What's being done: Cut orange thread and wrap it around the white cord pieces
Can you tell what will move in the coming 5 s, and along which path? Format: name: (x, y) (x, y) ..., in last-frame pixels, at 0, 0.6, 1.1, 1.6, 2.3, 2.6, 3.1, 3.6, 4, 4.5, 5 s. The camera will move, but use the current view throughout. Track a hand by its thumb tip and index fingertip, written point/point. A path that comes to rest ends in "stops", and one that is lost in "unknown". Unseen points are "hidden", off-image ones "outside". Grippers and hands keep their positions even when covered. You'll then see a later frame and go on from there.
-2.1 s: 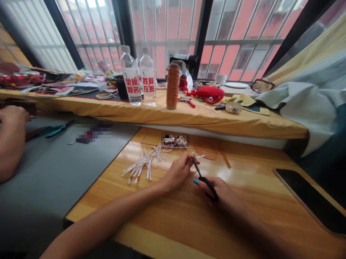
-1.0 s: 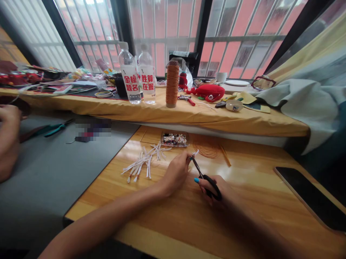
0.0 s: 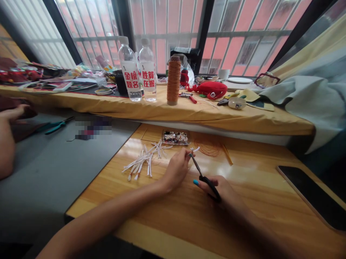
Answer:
black-handled scissors: (204, 178) (206, 177) (206, 176) (205, 179) (206, 178) (205, 177) (228, 164) (216, 163) stops
white cord piece tied with orange thread: (194, 150) (196, 151) (196, 152) (194, 151) (195, 152) (195, 152) (192, 149) (203, 163) (206, 154) (203, 153) (189, 152)
slim yellow craft tool: (227, 154) (227, 154) (227, 154) (227, 154) (227, 154) (227, 154) (227, 154) (227, 154) (227, 154) (230, 156) (233, 147)
left hand: (190, 154)/(193, 156) (193, 155)/(194, 157) (193, 155)/(195, 158) (191, 153)/(194, 156) (192, 156)/(193, 157) (191, 156)/(193, 156) (191, 153)/(194, 158) (198, 166)/(198, 169) (200, 155)/(211, 160) (200, 153)/(200, 165) (192, 150)/(189, 152)
right hand: (194, 181)/(207, 194) (195, 177)/(205, 192) (195, 177)/(207, 192) (194, 182)/(207, 194) (196, 178)/(206, 194) (196, 179)/(209, 195) (234, 167)/(234, 158) (210, 170)/(209, 177) (227, 160)/(218, 169) (221, 150)/(228, 151) (232, 149)/(231, 147)

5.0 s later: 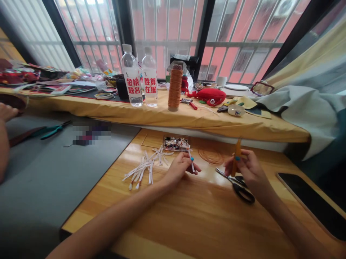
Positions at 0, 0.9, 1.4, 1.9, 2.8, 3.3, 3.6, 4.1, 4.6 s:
white cord piece tied with orange thread: (191, 160) (195, 165) (195, 165) (196, 162) (208, 167) (210, 176) (201, 161) (197, 164) (197, 168)
slim yellow craft tool: (236, 157) (205, 176) (205, 176) (208, 175) (211, 187) (220, 190) (212, 183) (228, 184) (204, 184)
left hand: (195, 158)/(191, 159) (200, 162)/(191, 162) (199, 163)/(191, 163) (203, 166)/(198, 166) (204, 178)/(209, 182) (207, 186)/(217, 181) (206, 179)/(210, 175) (205, 172)/(202, 177) (204, 174)/(202, 178)
right hand: (235, 158)/(233, 156) (219, 182)/(207, 174) (220, 183)/(208, 173) (220, 179)/(212, 175) (211, 188)/(216, 198) (211, 186)/(216, 197) (211, 179)/(208, 176) (214, 186)/(206, 181) (212, 189)/(204, 183)

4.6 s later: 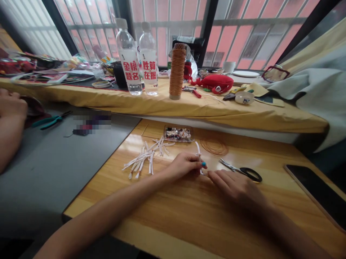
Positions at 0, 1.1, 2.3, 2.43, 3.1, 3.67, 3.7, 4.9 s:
white cord piece tied with orange thread: (200, 158) (199, 157) (196, 164) (196, 164) (194, 164) stops
slim yellow craft tool: (207, 175) hidden hidden hidden (223, 177) hidden hidden (197, 167)
left hand: (207, 164)/(205, 169) (208, 163)/(204, 168) (198, 158)/(196, 161) stops
right hand: (215, 179)/(207, 173) (208, 173)/(203, 169) (206, 177)/(203, 176) (204, 177)/(203, 175) (204, 176)/(202, 174) (202, 174)/(199, 170) stops

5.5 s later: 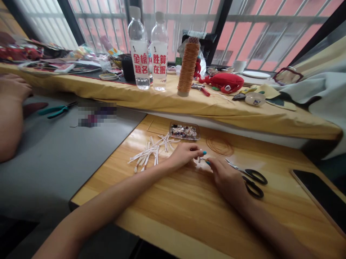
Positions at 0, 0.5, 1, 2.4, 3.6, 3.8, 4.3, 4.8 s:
white cord piece tied with orange thread: (200, 157) (199, 160) (199, 160) (200, 156) (193, 141) (201, 149) (210, 157) (207, 153)
slim yellow craft tool: (208, 162) (206, 163) (230, 169) hidden (219, 150) (227, 157) (228, 157) (227, 159)
left hand: (205, 152)/(201, 157) (205, 153)/(201, 159) (204, 153)/(201, 157) (203, 151)/(203, 153) (192, 140)/(191, 147) (199, 142)/(198, 151) (207, 153)/(207, 159) (204, 148)/(206, 152)
right hand: (210, 164)/(205, 162) (206, 165)/(205, 166) (208, 161)/(205, 159) (208, 159)/(204, 159) (224, 152)/(222, 153) (215, 154)/(213, 154) (216, 153)/(214, 161) (214, 161)/(213, 170)

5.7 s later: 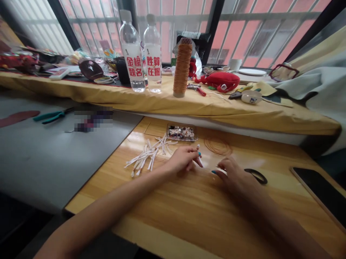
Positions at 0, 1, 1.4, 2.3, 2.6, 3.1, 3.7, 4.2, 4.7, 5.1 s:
white cord piece tied with orange thread: (199, 153) (201, 158) (200, 158) (202, 160) (207, 163) (206, 163) (214, 169) (215, 168) (215, 169) (214, 175)
slim yellow craft tool: hidden (212, 170) (233, 177) (236, 177) (243, 175) (237, 177) hidden hidden hidden hidden
left hand: (200, 155)/(199, 158) (200, 156)/(202, 160) (200, 155)/(200, 161) (204, 156)/(203, 159) (209, 165)/(206, 167) (205, 168)/(203, 169) (213, 172)/(208, 171) (216, 175)/(215, 171) (212, 175)/(213, 171) (210, 172)/(210, 172)
right hand: (216, 168)/(218, 167) (217, 174)/(212, 171) (216, 173)/(212, 170) (219, 180)/(208, 174) (222, 177)/(212, 173) (216, 177)/(213, 182) (212, 175)/(214, 181) (214, 177)/(219, 181) (216, 175)/(219, 182) (213, 170)/(213, 176)

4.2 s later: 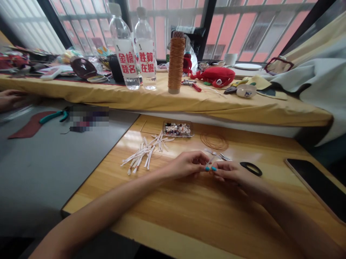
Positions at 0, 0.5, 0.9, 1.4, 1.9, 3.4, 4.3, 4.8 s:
white cord piece tied with orange thread: (211, 163) (211, 164) (210, 169) (199, 156) (195, 161) stops
slim yellow craft tool: hidden hidden hidden (205, 163) (224, 165) (199, 166) (227, 171) (225, 172)
left hand: (211, 169)/(211, 166) (207, 169)/(208, 165) (206, 166)/(206, 167) (204, 156)/(200, 155) (197, 150)/(192, 154) (200, 154)/(191, 157) stops
right hand: (210, 171)/(214, 175) (211, 170)/(214, 176) (209, 165)/(209, 171) (215, 165)/(207, 165) (212, 169)/(205, 170) (204, 171)/(199, 165) (206, 172)/(199, 167) (203, 168)/(203, 171)

